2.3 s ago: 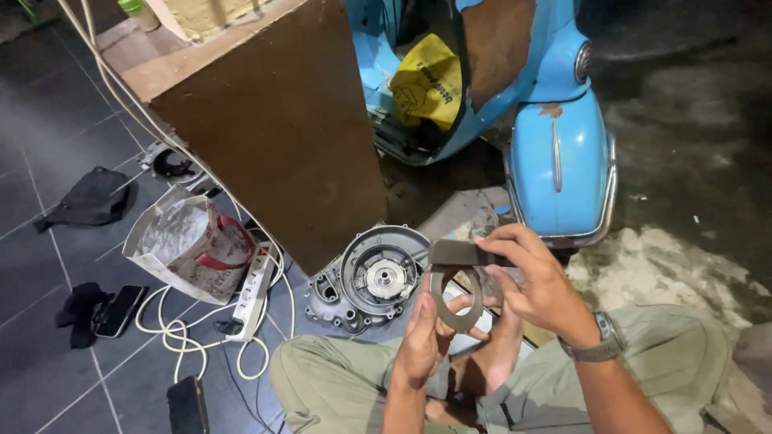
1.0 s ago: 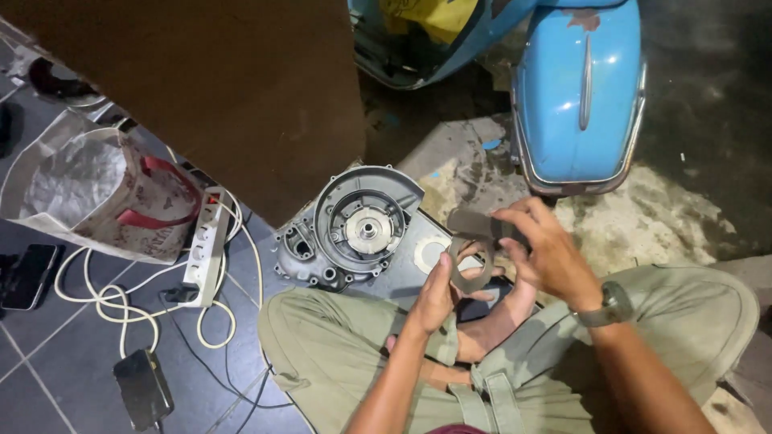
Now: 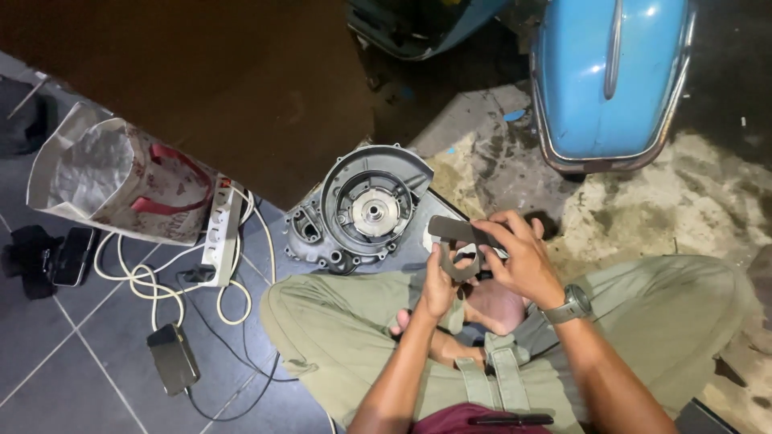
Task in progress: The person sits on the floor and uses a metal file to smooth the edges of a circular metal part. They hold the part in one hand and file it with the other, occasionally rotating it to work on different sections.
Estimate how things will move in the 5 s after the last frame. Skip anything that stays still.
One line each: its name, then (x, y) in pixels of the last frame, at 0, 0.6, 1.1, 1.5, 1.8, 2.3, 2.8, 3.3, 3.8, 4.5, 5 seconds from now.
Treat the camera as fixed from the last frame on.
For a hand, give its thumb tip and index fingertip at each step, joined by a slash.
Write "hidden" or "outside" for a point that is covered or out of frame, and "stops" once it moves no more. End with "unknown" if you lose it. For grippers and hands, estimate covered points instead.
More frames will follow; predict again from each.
flat metal ring: (461, 258) (447, 268) (460, 269) (462, 257) (448, 258) (428, 254) (415, 252) (407, 243) (406, 245) (416, 241) (423, 239)
dark flat file: (479, 233) (481, 232) (478, 238) (477, 230) (447, 240) (422, 228) (425, 228) (444, 226) (433, 225) (444, 217) (487, 239)
left hand: (428, 245)/(462, 246) (412, 265)/(446, 250) (430, 254)/(464, 252) (435, 249)/(459, 226) (422, 248)/(447, 226) (403, 250)/(427, 219) (386, 263)/(415, 218) (376, 261)/(407, 221) (380, 268)/(405, 220) (393, 261)/(410, 222) (402, 233)/(416, 206)
right hand: (482, 252)/(474, 227) (491, 246)/(482, 224) (483, 249)/(470, 233) (488, 243)/(478, 221) (455, 256)/(448, 227) (431, 264)/(432, 223) (434, 262)/(434, 222) (450, 263)/(454, 221) (435, 258)/(442, 218) (441, 249)/(452, 211) (487, 243)/(496, 208)

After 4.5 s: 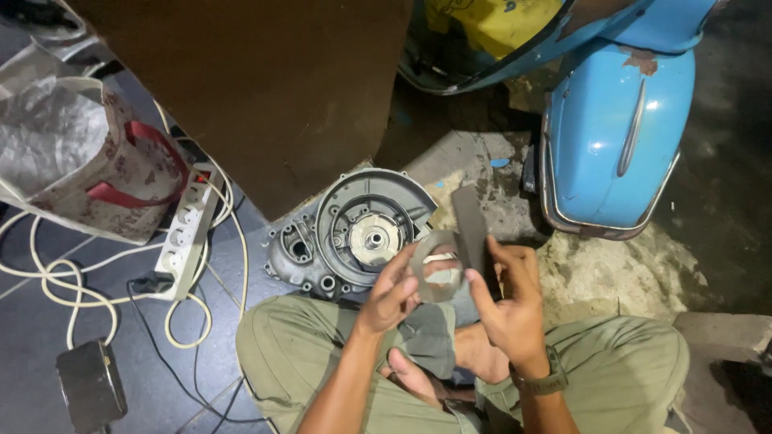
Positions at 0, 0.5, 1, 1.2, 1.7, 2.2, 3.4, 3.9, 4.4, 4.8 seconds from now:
flat metal ring: (439, 265) (432, 262) (447, 284) (437, 269) (432, 270) (429, 267) (426, 268) (430, 272) (437, 278) (436, 278)
dark flat file: (476, 245) (503, 269) (462, 283) (480, 267) (454, 257) (470, 250) (464, 274) (462, 273) (465, 263) (463, 265)
left hand: (416, 285)/(431, 245) (411, 254)/(425, 228) (440, 284)/(454, 255) (412, 261)/(457, 255) (398, 253)/(444, 251) (388, 252)/(443, 245) (384, 258)/(430, 253) (396, 253)/(441, 253) (404, 257)/(452, 257) (403, 254)/(449, 259)
right hand: (470, 276)/(486, 240) (505, 274)/(511, 241) (463, 294)/(463, 254) (478, 283)/(488, 244) (457, 287)/(467, 250) (471, 281)/(481, 245) (451, 291)/(467, 260) (449, 286)/(463, 258) (457, 281)/(467, 251) (456, 283)/(466, 252)

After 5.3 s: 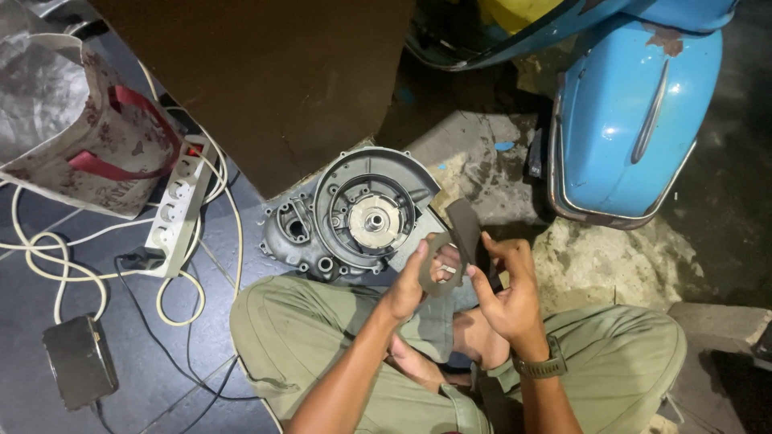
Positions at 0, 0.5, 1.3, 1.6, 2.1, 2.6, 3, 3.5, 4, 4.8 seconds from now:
flat metal ring: (444, 263) (451, 270) (447, 266) (454, 271) (449, 270) (457, 276) (454, 276) (449, 267) stops
left hand: (419, 240)/(446, 239) (430, 249)/(457, 247) (424, 236)/(458, 249) (435, 250)/(463, 252) (426, 239)/(461, 258) (435, 248)/(468, 270) (434, 249)/(471, 267) (418, 234)/(462, 253) (430, 240)/(470, 255) (429, 239)/(466, 253)

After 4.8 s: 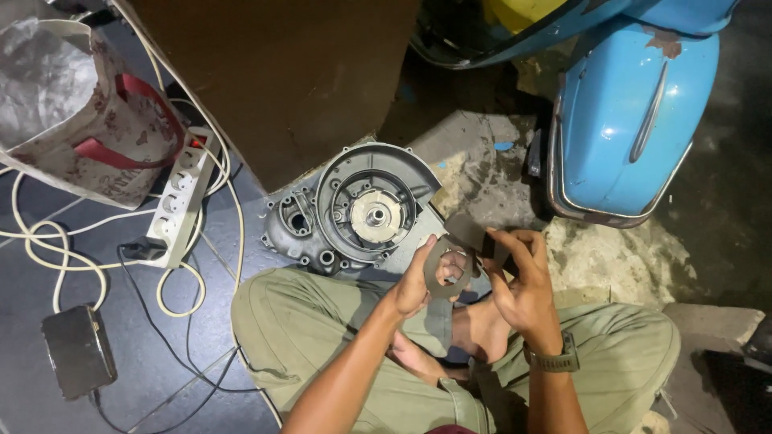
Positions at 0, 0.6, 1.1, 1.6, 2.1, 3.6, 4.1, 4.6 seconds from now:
left hand: (429, 237)/(464, 252) (434, 241)/(467, 255) (440, 238)/(468, 269) (443, 251)/(452, 244) (441, 247)/(460, 253) (444, 249)/(466, 259) (443, 255)/(463, 263) (441, 254)/(461, 254)
right hand: (485, 262)/(489, 230) (478, 260)/(473, 231) (485, 259)/(484, 230) (492, 258)/(489, 231) (486, 260)/(485, 231) (483, 263)/(478, 235) (489, 264)/(485, 233) (495, 261)/(491, 232)

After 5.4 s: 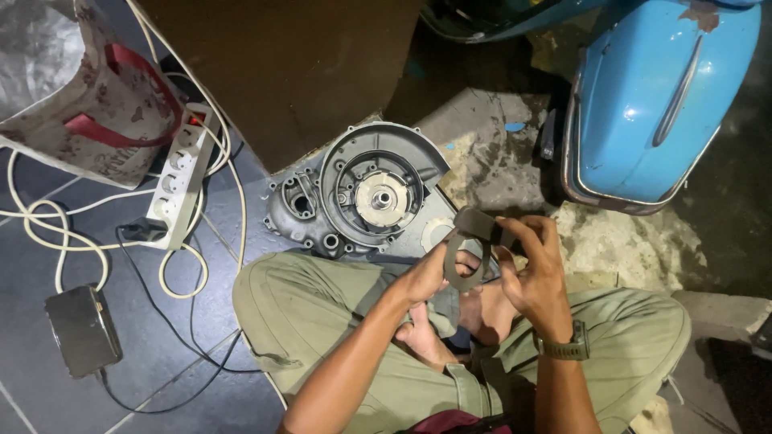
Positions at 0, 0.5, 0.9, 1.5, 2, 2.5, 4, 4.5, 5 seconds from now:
flat metal ring: (467, 259) (464, 259) (462, 258) (460, 260) (460, 255) (415, 209) (453, 238) (457, 252) (451, 253)
dark flat file: (496, 233) (488, 235) (487, 234) (502, 234) (504, 232) (593, 219) (554, 219) (488, 234) (481, 241)
left hand: (463, 241)/(475, 231) (458, 240)/(480, 259) (462, 245)/(478, 261) (458, 256)/(473, 242) (450, 229)/(473, 238) (389, 194)/(433, 192) (429, 212)/(466, 222) (436, 218)/(471, 250) (434, 231)/(459, 238)
right hand: (499, 247)/(499, 218) (494, 251)/(490, 221) (492, 252)/(488, 221) (504, 248)/(503, 219) (508, 249)/(508, 216) (583, 238)/(612, 202) (550, 238)/(568, 205) (494, 255)/(495, 222) (484, 260)/(479, 230)

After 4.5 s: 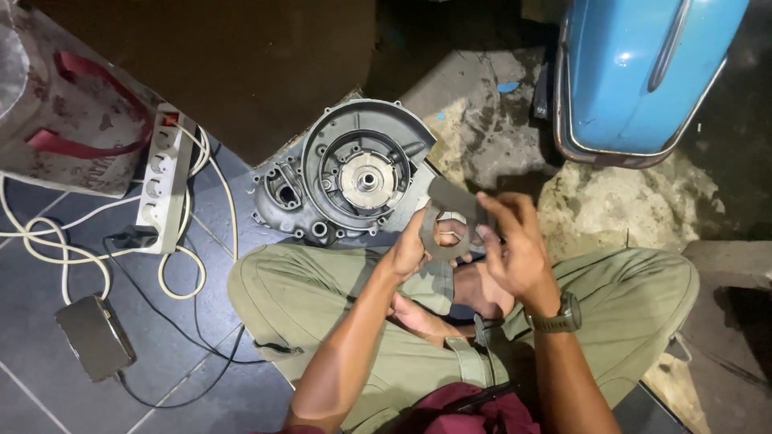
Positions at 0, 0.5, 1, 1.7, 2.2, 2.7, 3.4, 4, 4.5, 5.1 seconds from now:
flat metal ring: (449, 230) (445, 231) (439, 223) (426, 205) (424, 203) (427, 212) (426, 205) (429, 212) (428, 208) (420, 198)
dark flat file: (473, 209) (465, 217) (456, 219) (437, 242) (435, 242) (437, 236) (433, 242) (435, 228) (431, 234) (425, 218)
left hand: (423, 198)/(463, 227) (423, 211)/(452, 216) (422, 199)/(448, 211) (397, 203)/(413, 167) (395, 205)/(407, 165) (402, 211)/(423, 174) (394, 209)/(413, 168) (404, 216)/(422, 182) (400, 213)/(418, 180) (403, 205)/(410, 175)
right hand: (481, 230)/(478, 196) (470, 236)/(461, 206) (457, 247)/(462, 212) (431, 255)/(444, 228) (430, 259)/(444, 232) (428, 252)/(442, 222) (429, 254)/(441, 231) (427, 244)/(441, 215) (417, 249)/(433, 218) (418, 236)/(432, 209)

